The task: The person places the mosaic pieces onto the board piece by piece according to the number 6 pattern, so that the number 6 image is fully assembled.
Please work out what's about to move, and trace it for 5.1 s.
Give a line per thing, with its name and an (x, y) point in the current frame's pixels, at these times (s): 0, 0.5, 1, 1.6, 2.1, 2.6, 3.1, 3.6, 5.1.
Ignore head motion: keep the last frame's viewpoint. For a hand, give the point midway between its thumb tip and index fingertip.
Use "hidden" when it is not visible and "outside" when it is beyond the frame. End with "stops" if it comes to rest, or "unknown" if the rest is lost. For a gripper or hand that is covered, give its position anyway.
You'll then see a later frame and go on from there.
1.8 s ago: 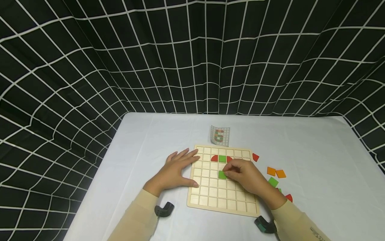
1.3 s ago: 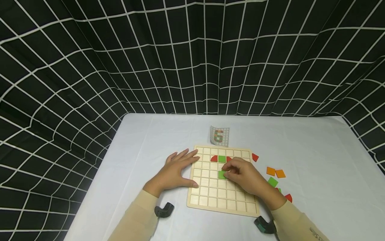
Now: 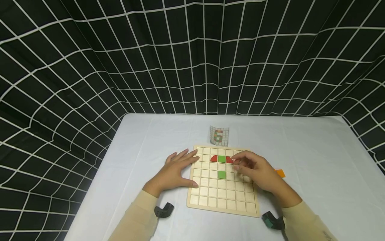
orange square tile: (271, 171) (271, 171) (271, 171) (271, 171) (271, 171) (270, 170) (269, 168) (269, 167) (269, 159)
right hand: (237, 164) (250, 157) (261, 152) (269, 151) (270, 158) (269, 166) (270, 167) (269, 166) (273, 157)

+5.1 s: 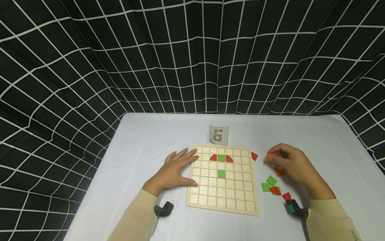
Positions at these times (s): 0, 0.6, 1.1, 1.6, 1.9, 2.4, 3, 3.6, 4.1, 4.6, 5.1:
orange square tile: (268, 157) (262, 157) (250, 162) (239, 166) (232, 169) (222, 171) (215, 172) stops
right hand: (273, 156) (266, 155) (255, 159) (244, 165) (237, 167) (228, 171) (221, 171) stops

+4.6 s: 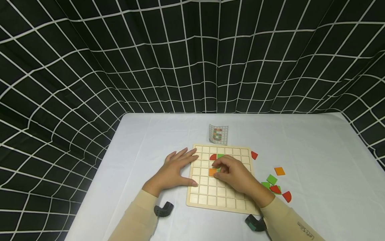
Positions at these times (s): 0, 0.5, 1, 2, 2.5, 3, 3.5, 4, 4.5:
right hand: (217, 171) (219, 170) (221, 168) (240, 155) (253, 149) (263, 145) (273, 146) (275, 154) (281, 167)

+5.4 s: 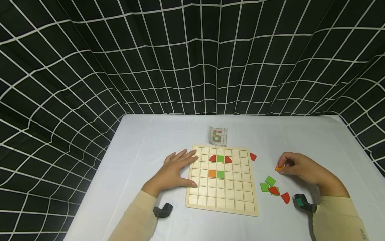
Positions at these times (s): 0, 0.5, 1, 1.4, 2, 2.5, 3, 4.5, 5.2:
orange square tile: (279, 169) (279, 167) (277, 160) (277, 155) (266, 153) (252, 157) (241, 160) (214, 164) (213, 165)
right hand: (282, 170) (282, 164) (281, 157) (281, 152) (272, 150) (257, 154) (246, 158) (219, 163) (216, 164)

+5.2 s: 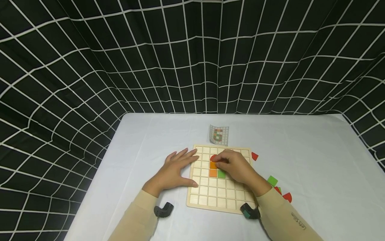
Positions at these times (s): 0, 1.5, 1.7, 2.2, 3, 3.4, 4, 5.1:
right hand: (218, 164) (225, 156) (227, 154) (234, 149) (247, 146) (256, 149) (269, 159) (271, 174)

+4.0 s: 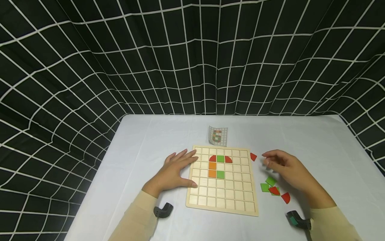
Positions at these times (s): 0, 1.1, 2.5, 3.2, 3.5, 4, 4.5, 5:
green square tile: (271, 181) (271, 180) (270, 176) (270, 176) (270, 175) (270, 173) (268, 171) (266, 172)
right hand: (267, 159) (270, 175) (272, 176) (272, 176) (273, 175) (273, 171) stops

